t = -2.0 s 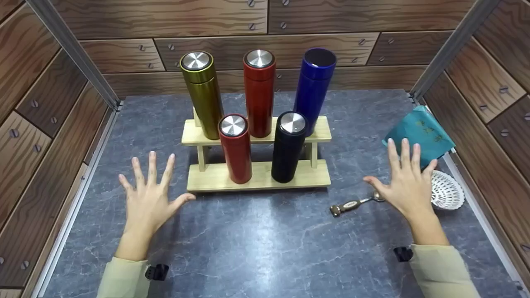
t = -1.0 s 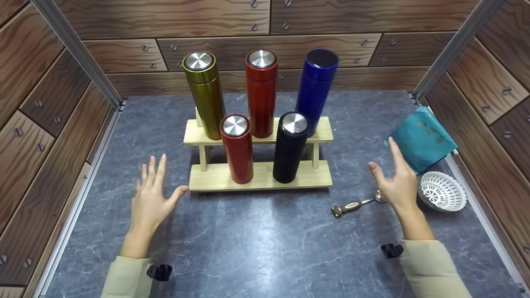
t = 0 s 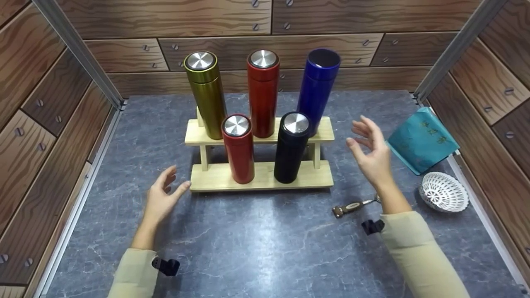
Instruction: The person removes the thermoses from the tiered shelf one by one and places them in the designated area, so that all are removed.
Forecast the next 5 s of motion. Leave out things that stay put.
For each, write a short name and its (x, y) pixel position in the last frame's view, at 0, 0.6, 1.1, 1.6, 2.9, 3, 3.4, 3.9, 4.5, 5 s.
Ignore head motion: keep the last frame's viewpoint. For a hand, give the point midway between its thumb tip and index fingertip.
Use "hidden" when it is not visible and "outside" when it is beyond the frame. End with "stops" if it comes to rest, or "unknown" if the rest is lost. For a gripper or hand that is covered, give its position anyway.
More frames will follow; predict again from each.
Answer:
blue thermos: (316, 92) (316, 92) (316, 92) (316, 92) (356, 93) (360, 94) (365, 99) (360, 106) (350, 119) (344, 126)
left hand: (193, 177) (197, 178) (199, 181) (200, 181) stops
right hand: (359, 133) (343, 110) (335, 93) (325, 92) (367, 92) (370, 91) (376, 96) (371, 104) (362, 115) (356, 121)

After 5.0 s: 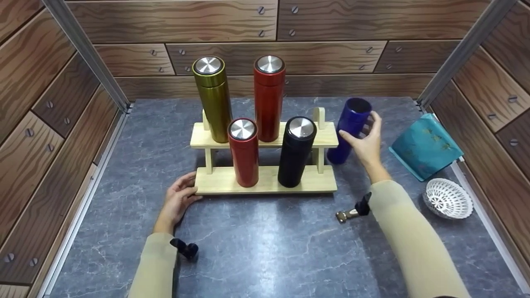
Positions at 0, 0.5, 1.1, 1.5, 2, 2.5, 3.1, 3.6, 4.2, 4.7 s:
right hand: (360, 127) (362, 130) (371, 136) (381, 134) (390, 127) (381, 117) (353, 101) (328, 90) (295, 81) (280, 80)

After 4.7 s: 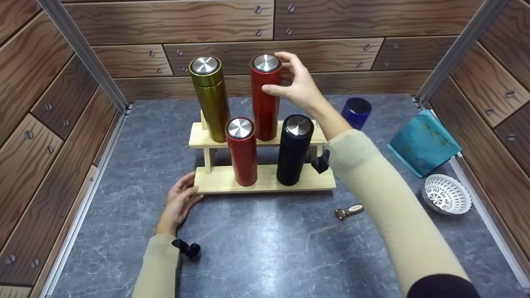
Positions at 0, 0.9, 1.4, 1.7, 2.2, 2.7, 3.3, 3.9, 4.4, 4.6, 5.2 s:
red thermos with silver lid: (266, 98) (279, 98) (294, 97) (304, 100) (320, 105) (339, 110) (368, 114) (387, 120) (386, 127) (383, 128) (375, 133)
right hand: (277, 78) (289, 81) (306, 78) (316, 81) (334, 86) (354, 90) (389, 95) (408, 103) (405, 112) (401, 114) (392, 120)

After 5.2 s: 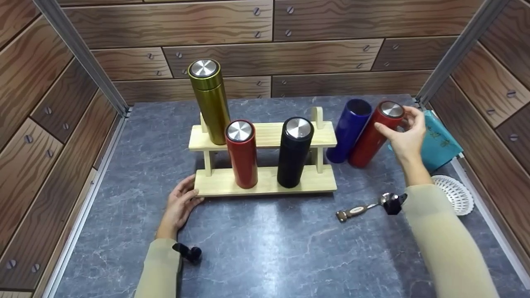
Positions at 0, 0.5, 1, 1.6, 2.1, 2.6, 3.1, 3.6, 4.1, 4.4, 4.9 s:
right hand: (393, 121) (389, 122) (391, 122) (399, 133) (398, 137) (392, 134) (379, 134) (364, 129) (343, 120) (332, 114) (316, 105)

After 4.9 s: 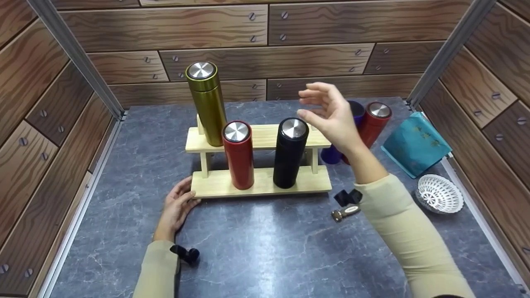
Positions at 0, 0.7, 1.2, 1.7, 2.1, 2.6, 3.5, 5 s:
olive-gold thermos: (208, 103) (208, 103) (208, 103) (208, 103) (208, 103) (208, 104) (217, 98) (277, 91)
right hand: (310, 106) (275, 95) (246, 86) (226, 82) (219, 80) (212, 84) (222, 79) (289, 74)

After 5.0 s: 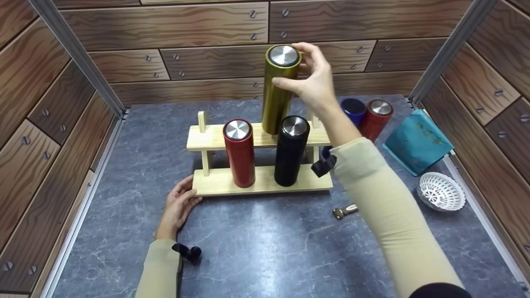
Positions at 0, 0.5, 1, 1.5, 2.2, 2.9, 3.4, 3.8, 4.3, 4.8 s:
olive-gold thermos: (278, 89) (302, 90) (326, 98) (346, 109) (367, 123) (385, 138) (395, 141) (396, 137) (395, 134) (393, 133)
right hand: (290, 72) (316, 72) (342, 80) (365, 92) (388, 108) (405, 124) (414, 126) (415, 123) (410, 122) (408, 121)

